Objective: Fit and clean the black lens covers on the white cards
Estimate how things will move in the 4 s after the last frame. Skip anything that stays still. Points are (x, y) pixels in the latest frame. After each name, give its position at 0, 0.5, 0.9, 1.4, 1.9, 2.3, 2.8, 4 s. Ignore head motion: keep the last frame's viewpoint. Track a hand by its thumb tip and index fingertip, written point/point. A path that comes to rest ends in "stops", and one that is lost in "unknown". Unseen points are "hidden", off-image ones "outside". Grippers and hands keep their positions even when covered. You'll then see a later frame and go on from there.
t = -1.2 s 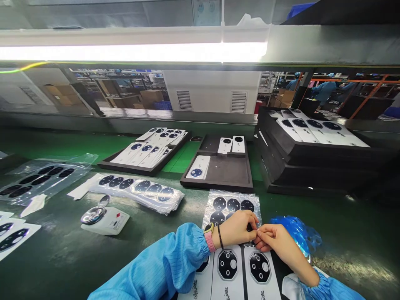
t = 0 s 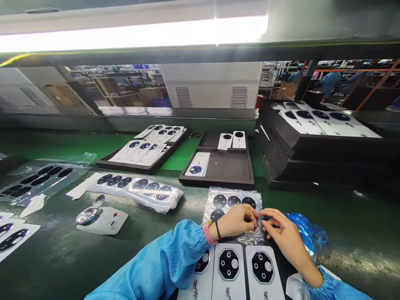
left hand: (252, 225)/(256, 230) (254, 228)/(258, 230) (255, 222)/(256, 227) (255, 225)/(256, 229) (254, 224)/(256, 229) (254, 226)/(256, 229) (255, 226)/(256, 230) (256, 233)/(256, 233)
right hand: (259, 219)/(257, 216) (255, 219)/(256, 223) (255, 219)/(257, 222) (255, 221)/(257, 225) (258, 224)/(258, 227) (257, 223)/(257, 229) (258, 222)/(259, 230) (258, 218)/(264, 229)

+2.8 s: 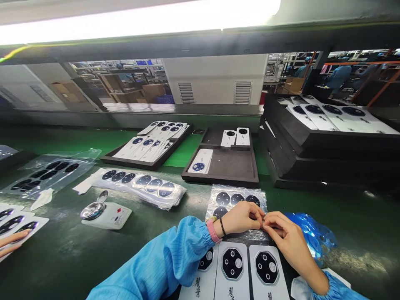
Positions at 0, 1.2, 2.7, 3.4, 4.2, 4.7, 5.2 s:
right hand: (262, 222)/(263, 230) (263, 218)/(268, 229) (257, 227)/(262, 233) (258, 228)/(263, 233) (260, 225)/(264, 235) (261, 226)/(262, 235) (265, 234)/(270, 240)

